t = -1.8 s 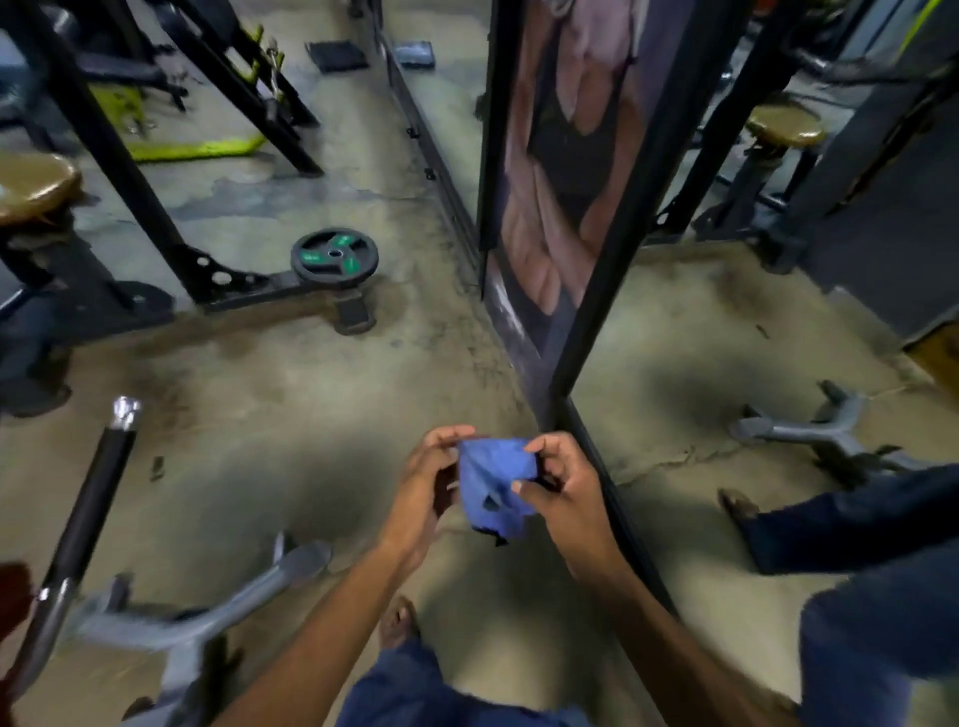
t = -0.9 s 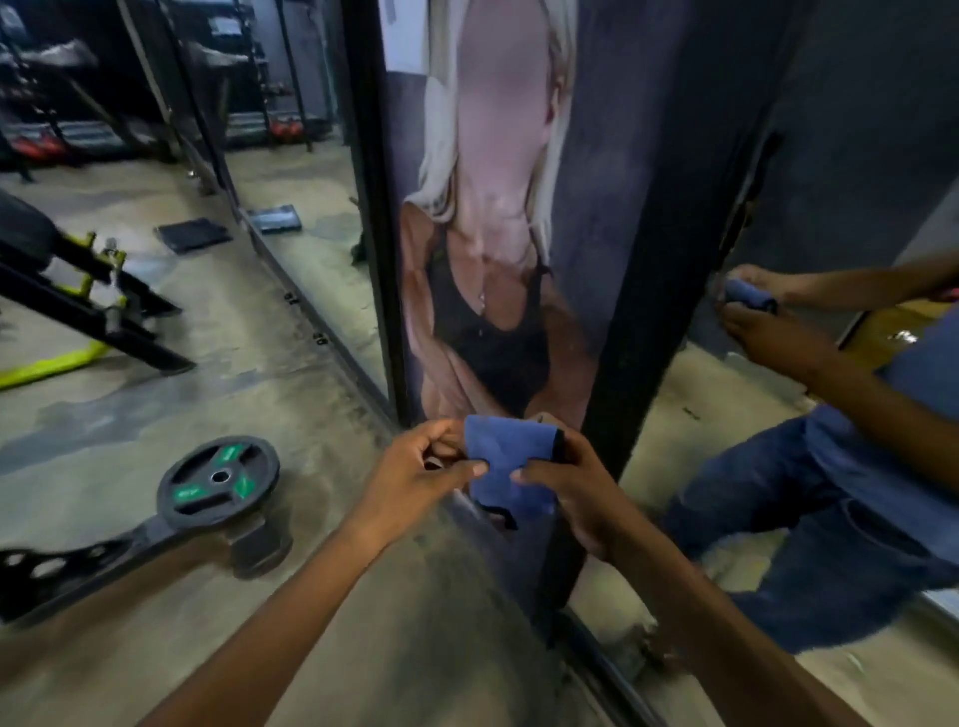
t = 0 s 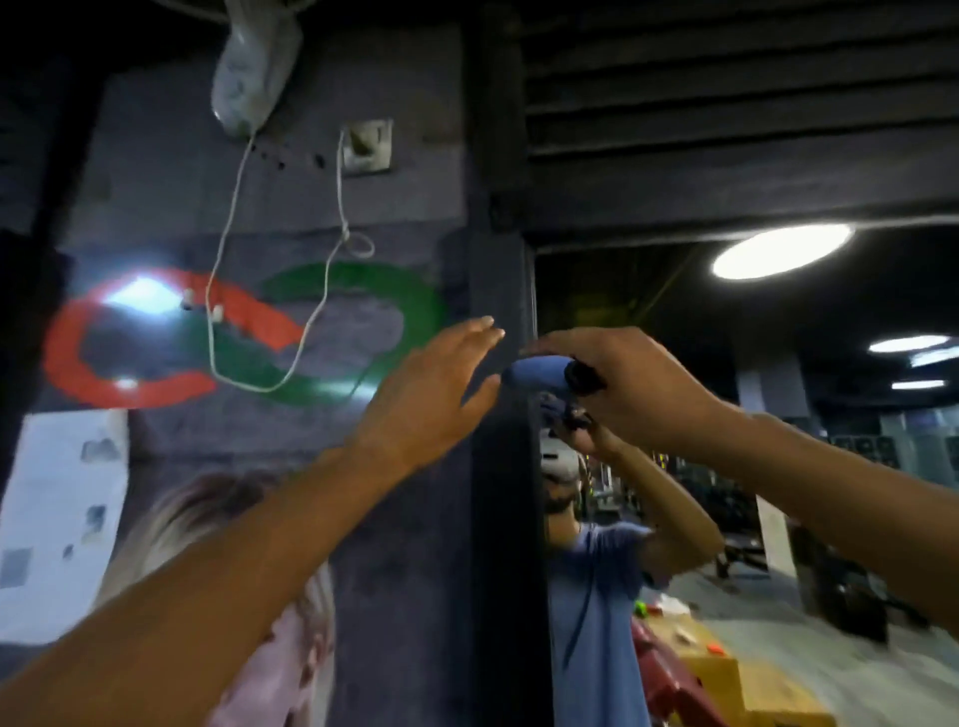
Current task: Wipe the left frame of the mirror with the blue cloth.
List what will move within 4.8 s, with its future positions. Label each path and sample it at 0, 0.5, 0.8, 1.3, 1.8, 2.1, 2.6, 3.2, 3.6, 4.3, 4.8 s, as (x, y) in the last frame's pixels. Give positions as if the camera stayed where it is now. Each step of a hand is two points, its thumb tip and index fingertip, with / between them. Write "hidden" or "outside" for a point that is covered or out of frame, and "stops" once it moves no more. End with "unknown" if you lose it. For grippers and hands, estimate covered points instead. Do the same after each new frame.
blue cloth: (548, 373) (512, 240) (486, 191) (502, 231) (479, 230) (475, 285) (485, 296) (489, 284) (511, 270) (477, 400) (510, 463)
left hand: (500, 377)/(492, 334) (526, 369)/(510, 287) (522, 376)/(500, 306) (519, 375)/(499, 305) (519, 376)/(497, 306) (517, 378)/(497, 312) (508, 415)/(491, 345) (506, 423)/(488, 356) (504, 464)/(486, 391) (497, 508)/(482, 428) (492, 577)/(485, 491)
right hand: (566, 391)/(520, 357) (531, 231)/(495, 210) (504, 188)/(484, 159) (499, 226)/(485, 200) (499, 238)/(472, 206) (482, 286)/(467, 271) (501, 305)/(486, 282) (503, 289)/(490, 266) (521, 282)/(513, 253) (496, 418)/(478, 389) (523, 477)/(506, 438)

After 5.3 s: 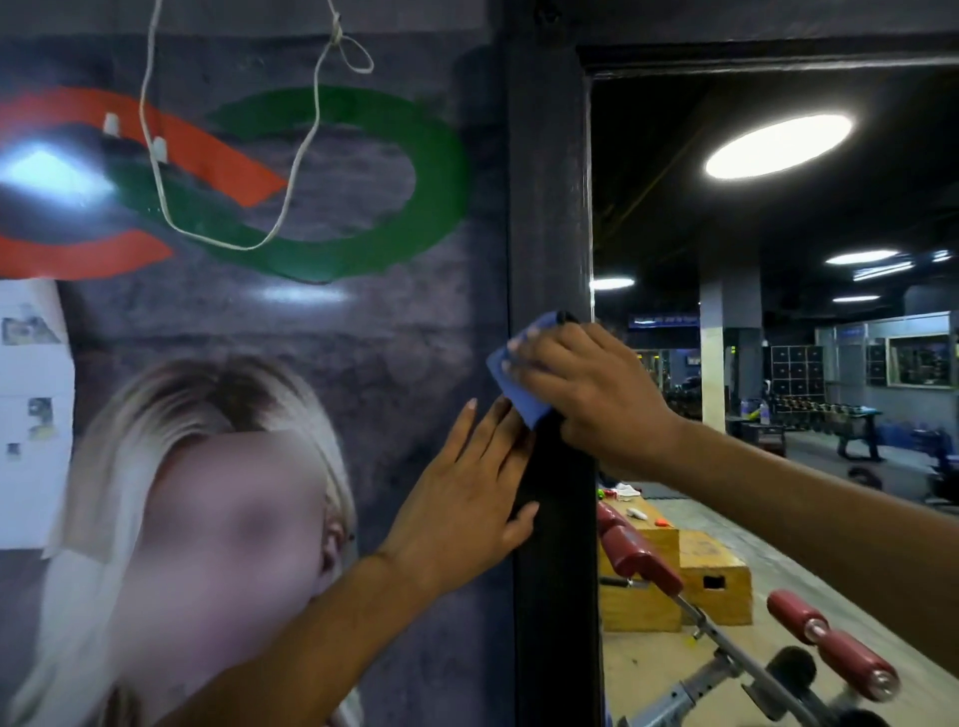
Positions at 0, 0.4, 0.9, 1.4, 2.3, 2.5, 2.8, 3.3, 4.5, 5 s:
blue cloth: (521, 375) (570, 395) (555, 409) (513, 412) (550, 473) (566, 626) (540, 506) (517, 579) (591, 649) (550, 618)
left hand: (530, 495)/(523, 412) (537, 536)/(528, 445) (539, 586)/(533, 492) (531, 657)/(530, 558) (531, 726)/(532, 617) outside/(536, 623) outside/(536, 622) outside/(536, 632) outside outside
right hand: (553, 403)/(515, 363) (576, 419)/(572, 368) (565, 443)/(560, 397) (542, 438)/(519, 402) (576, 488)/(563, 450) (573, 636)/(569, 601) (570, 535)/(551, 488) (551, 603)/(520, 562) (596, 652)/(599, 618) (562, 632)/(560, 593)

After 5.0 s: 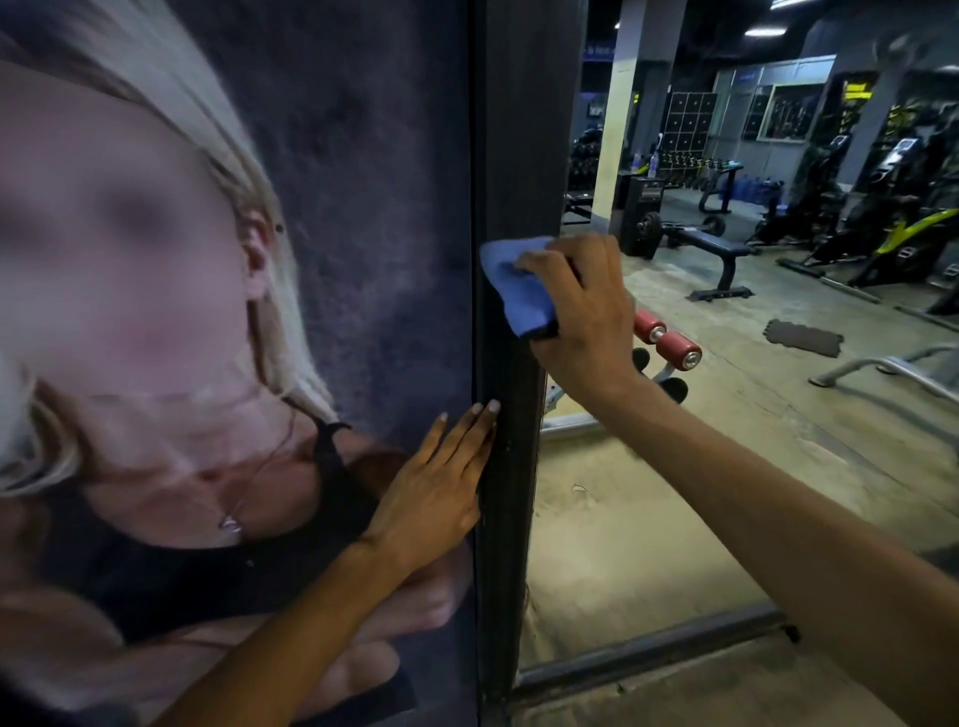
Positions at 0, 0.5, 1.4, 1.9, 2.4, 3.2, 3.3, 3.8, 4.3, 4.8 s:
blue cloth: (518, 283) (505, 377) (544, 454) (509, 461) (544, 479) (498, 451) (494, 469) (514, 518) (482, 513) (514, 553)
left hand: (475, 486)/(492, 414) (473, 529)/(489, 460) (490, 544)/(493, 473) (491, 547)/(494, 478) (504, 523)/(494, 476) (508, 536)/(502, 496) (503, 545)/(499, 511) (492, 570)/(496, 551) (489, 565)/(491, 532) (490, 568)/(497, 545)
right hand: (527, 297)/(533, 255) (529, 395)/(516, 363) (553, 472)/(554, 448) (523, 472)/(513, 442) (554, 494)/(543, 460) (518, 456)/(507, 441) (513, 481)/(502, 463) (521, 531)/(519, 509) (501, 523)/(485, 509) (523, 558)/(510, 545)

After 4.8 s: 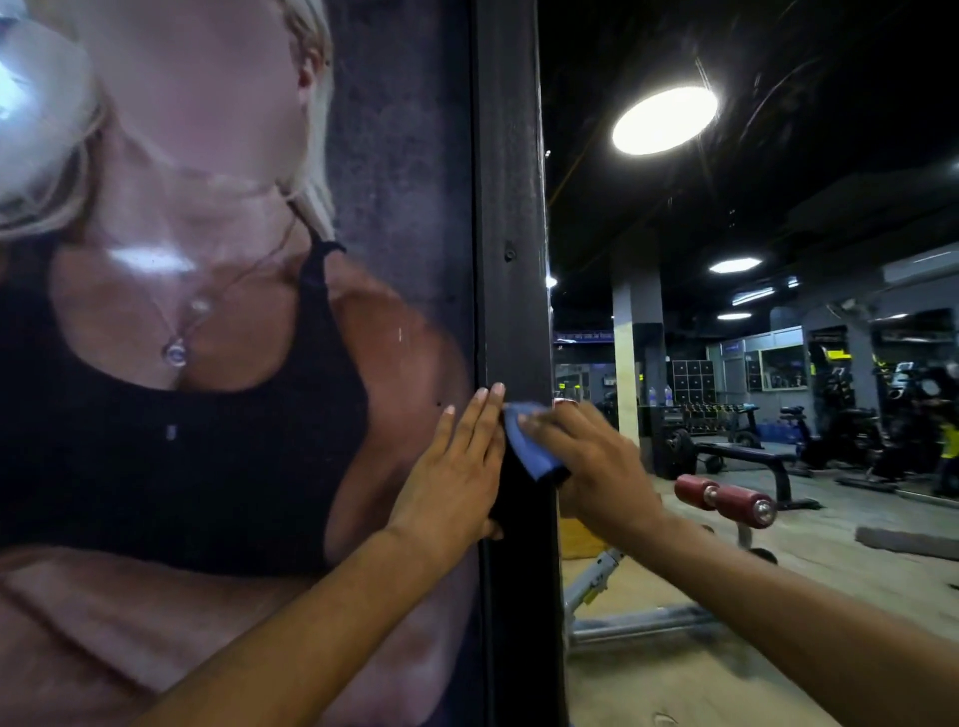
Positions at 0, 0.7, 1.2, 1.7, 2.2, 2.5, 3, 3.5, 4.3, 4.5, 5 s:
blue cloth: (533, 441) (528, 343) (527, 587) (498, 613) (547, 628) (538, 474) (516, 629) (503, 689) outside (564, 634) outside
left hand: (502, 509)/(505, 398) (504, 575)/(507, 461) outside/(504, 634) outside/(509, 640) outside/(505, 647) outside/(512, 643) outside outside outside outside outside
right hand: (548, 457)/(526, 418) (541, 372)/(533, 326) (551, 575)/(518, 555) (521, 632)/(503, 619) (554, 648)/(540, 606) (553, 495)/(539, 456) (542, 637)/(517, 604) (534, 698)/(504, 657) outside (568, 644)/(567, 616) outside/(539, 716)

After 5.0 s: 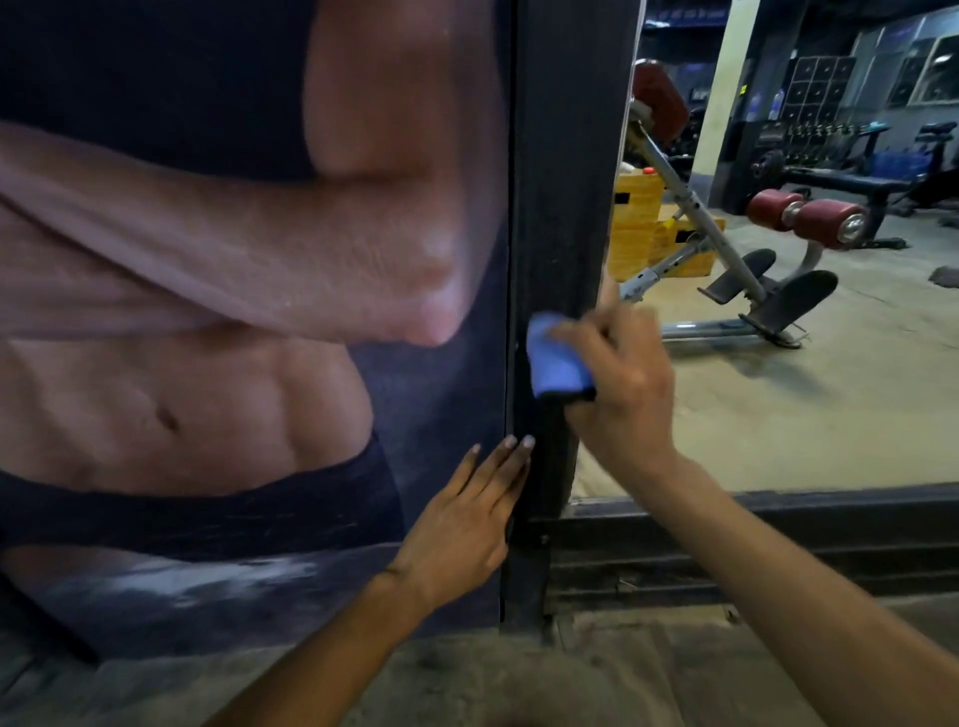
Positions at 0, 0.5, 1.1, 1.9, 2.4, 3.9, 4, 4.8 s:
blue cloth: (557, 357) (533, 486) (562, 530) (534, 560) (594, 531) (680, 538) (649, 515) (711, 543)
left hand: (496, 528)/(521, 451) (524, 588)/(526, 510) (510, 606)/(518, 531) (501, 572)/(508, 537) (522, 564)/(536, 530) (526, 543)/(567, 512) (528, 550)/(569, 516) (569, 554)/(618, 521)
right hand: (557, 362)/(563, 332) (552, 494)/(543, 476) (562, 539)/(571, 520) (551, 572)/(534, 545) (603, 537)/(608, 521) (664, 537)/(686, 532) (638, 529)/(660, 508) (696, 537)/(718, 541)

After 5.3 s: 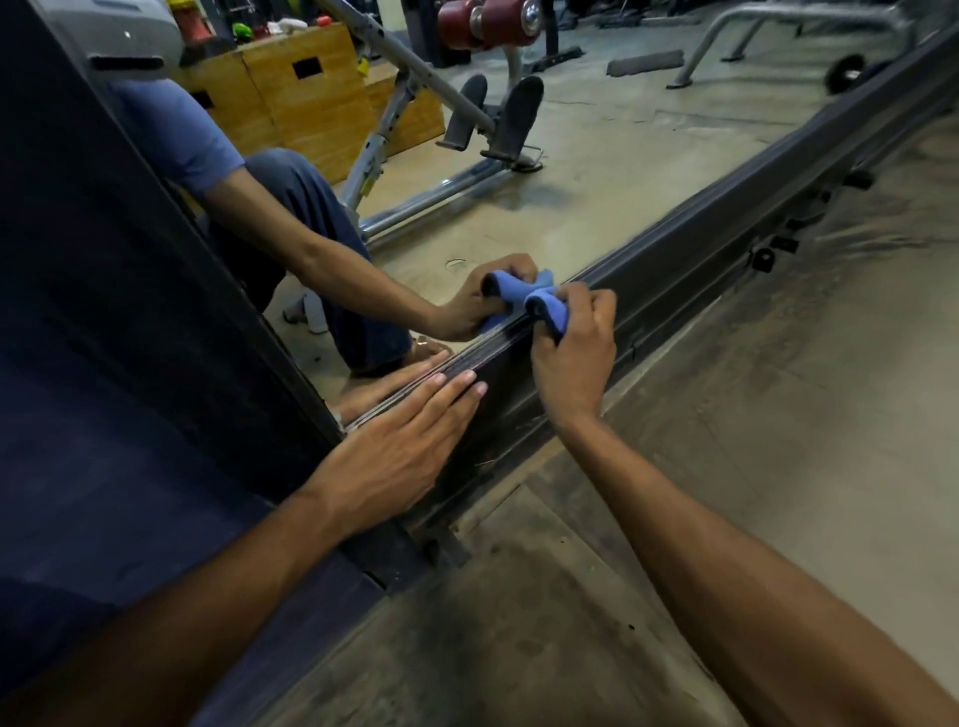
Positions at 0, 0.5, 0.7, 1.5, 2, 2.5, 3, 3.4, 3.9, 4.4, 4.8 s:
blue cloth: (548, 310) (497, 382) (546, 331) (562, 353) (592, 294) (607, 285) (636, 288) (656, 251) (628, 286) (632, 262) (618, 305)
left hand: (448, 447)/(473, 380) (447, 447)/(472, 383) (446, 441)/(471, 380) (486, 401)/(522, 352) (485, 396)/(520, 347) (535, 362)/(560, 319) (524, 371)/(559, 323) (571, 337)/(601, 289) (576, 319)/(603, 276) (566, 333)/(606, 278) (593, 315)/(609, 284)
right hand: (541, 319)/(554, 304) (490, 387)/(501, 379) (537, 340)/(554, 329) (560, 367)/(566, 349) (588, 296)/(602, 281) (598, 297)/(610, 274) (621, 299)/(641, 292) (643, 264)/(659, 244) (621, 305)/(625, 277) (635, 271)/(632, 244) (612, 330)/(620, 297)

